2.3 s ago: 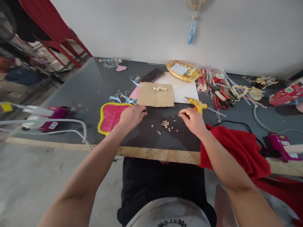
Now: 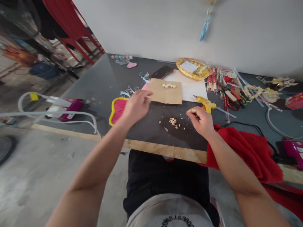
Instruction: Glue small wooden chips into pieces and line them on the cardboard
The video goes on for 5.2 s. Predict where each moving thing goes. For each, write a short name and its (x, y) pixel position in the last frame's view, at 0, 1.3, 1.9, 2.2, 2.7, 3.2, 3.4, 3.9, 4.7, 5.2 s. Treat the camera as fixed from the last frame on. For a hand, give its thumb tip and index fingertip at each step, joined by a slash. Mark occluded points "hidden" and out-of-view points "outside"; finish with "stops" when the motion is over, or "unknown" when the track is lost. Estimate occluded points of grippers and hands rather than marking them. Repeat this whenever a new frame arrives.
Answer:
left hand: (149, 101)/(154, 97) (144, 84)/(148, 82) (144, 85)/(150, 83) (144, 86)/(150, 84) (146, 87)/(151, 85) (147, 87)/(153, 88) (147, 88)/(153, 88) (149, 89)/(155, 89) (164, 95)/(168, 93) (172, 100)/(174, 98)
right hand: (189, 114)/(186, 116) (181, 114)/(181, 116) (190, 116)/(190, 118) (189, 117)/(189, 119) (200, 106)/(198, 106) (199, 103)/(196, 104) (198, 103)/(195, 104) (193, 107)/(189, 107) (185, 119)/(182, 118) (180, 122)/(181, 123)

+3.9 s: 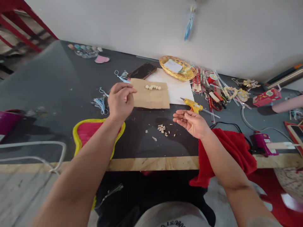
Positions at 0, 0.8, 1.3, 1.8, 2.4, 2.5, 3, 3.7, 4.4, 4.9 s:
yellow hot glue gun: (193, 105) (193, 105) (193, 105) (193, 105) (193, 106) (193, 106) (199, 98) (190, 108) (183, 112) (183, 112)
small wooden chip piece: hidden hidden hidden (170, 124) (162, 113) (162, 113) (161, 112) (160, 109) stops
left hand: (130, 93)/(138, 93) (150, 100)/(155, 98) (159, 106)/(162, 103) (173, 126)/(170, 129) (163, 112)/(162, 113) (163, 112)/(161, 113) (163, 113)/(162, 110) (161, 109)/(159, 107) stops
right hand: (183, 113)/(179, 112) (175, 125)/(171, 125) (171, 129)/(171, 131) (174, 125)/(170, 125) (194, 113)/(199, 112) (193, 113)/(199, 110) (201, 103)/(200, 105) (194, 112)/(187, 111) (187, 118)/(182, 122) (186, 118)/(182, 123)

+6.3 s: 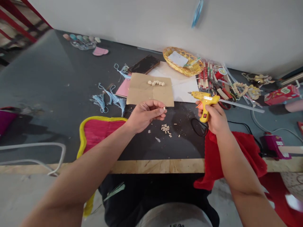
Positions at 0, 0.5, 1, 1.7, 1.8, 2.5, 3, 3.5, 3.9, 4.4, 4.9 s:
yellow hot glue gun: (206, 100) (208, 100) (198, 97) stops
small wooden chip piece: (164, 108) (164, 108) (164, 108) (168, 113) (169, 115) (174, 121) stops
tiny wooden chip: (179, 136) (179, 136) (179, 136) (179, 135) (177, 132) (176, 121) stops
left hand: (166, 110)/(163, 108) (166, 110)/(163, 108) (165, 110)/(162, 107) (170, 116)/(168, 113) (171, 117)/(169, 114) (176, 123)/(173, 120) stops
right hand: (204, 104)/(201, 103) (207, 103)/(206, 105) (207, 101)/(206, 104) (179, 136)/(179, 136) (178, 132)/(177, 133) (176, 123)/(176, 124) stops

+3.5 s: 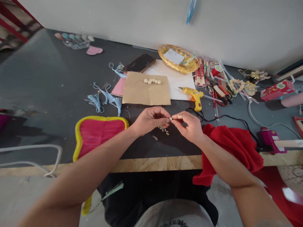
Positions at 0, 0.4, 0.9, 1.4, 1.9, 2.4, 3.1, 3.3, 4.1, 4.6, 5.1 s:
yellow hot glue gun: (194, 95) (194, 95) (194, 95) (194, 95) (194, 95) (194, 95) (193, 96) (208, 84) (189, 108) stops
small wooden chip piece: (170, 119) (170, 119) (170, 119) (170, 119) (170, 119) (168, 116) (167, 115) (166, 113) (161, 107) stops
left hand: (172, 121)/(169, 118) (172, 123)/(169, 118) (172, 122)/(169, 119) (172, 122)/(169, 119) (172, 121)/(169, 118) (169, 118)/(168, 113) (168, 116)/(166, 114) (167, 115)/(166, 113) (162, 109)/(159, 106) stops
right hand: (173, 120)/(172, 120) (174, 120)/(172, 121) (173, 121)/(172, 122) (173, 120)/(171, 121) (174, 120)/(171, 121) (187, 110)/(186, 105) (196, 105)/(201, 97) (207, 97)/(210, 93) (191, 119)/(186, 123) (189, 119)/(187, 124) (188, 119)/(186, 124)

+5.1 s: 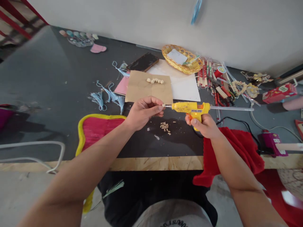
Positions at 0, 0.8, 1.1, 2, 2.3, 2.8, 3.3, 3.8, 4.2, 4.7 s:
yellow hot glue gun: (192, 109) (194, 95) stops
small wooden chip piece: (163, 105) (165, 107) (165, 107) (169, 111) (172, 114) (172, 115) (172, 116) stops
left hand: (165, 108)/(162, 105) (166, 109)/(163, 107) (166, 109)/(163, 107) (171, 114)/(168, 112) (173, 117)/(171, 115) (172, 117)/(171, 115) (173, 118)/(171, 116) (173, 118)/(172, 118) (174, 118)/(172, 120) (174, 119)/(172, 121)
right hand: (191, 120)/(188, 124) (196, 100)/(197, 96) (187, 113)/(185, 113) (176, 115)/(176, 116) (175, 116)/(175, 116) (174, 116)/(174, 118) (172, 119)/(172, 115) (173, 119)/(172, 117) (172, 120)/(172, 118) (173, 120)/(172, 119)

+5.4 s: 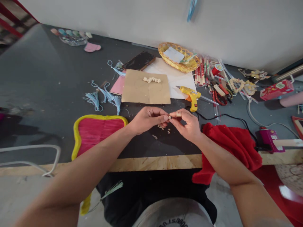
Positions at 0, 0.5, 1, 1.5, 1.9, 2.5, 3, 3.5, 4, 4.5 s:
small wooden chip piece: (169, 117) (170, 118) (170, 118) (169, 117) (169, 117) (169, 117) (169, 118) (169, 118) (168, 116) (164, 109)
left hand: (171, 118)/(170, 120) (172, 120)/(169, 121) (171, 119)/(170, 119) (171, 118)/(170, 120) (171, 117)/(170, 120) (171, 118)/(168, 122) (171, 119)/(169, 122) (171, 118)/(168, 121) (169, 117)/(168, 118) (164, 110)/(162, 112)
right hand: (171, 120)/(169, 118) (171, 119)/(170, 120) (171, 119)/(170, 119) (171, 119)/(170, 119) (172, 119)/(170, 119) (168, 122)/(168, 118) (169, 121)/(169, 120) (169, 122)/(168, 118) (173, 119)/(171, 114) (192, 105)/(198, 101)

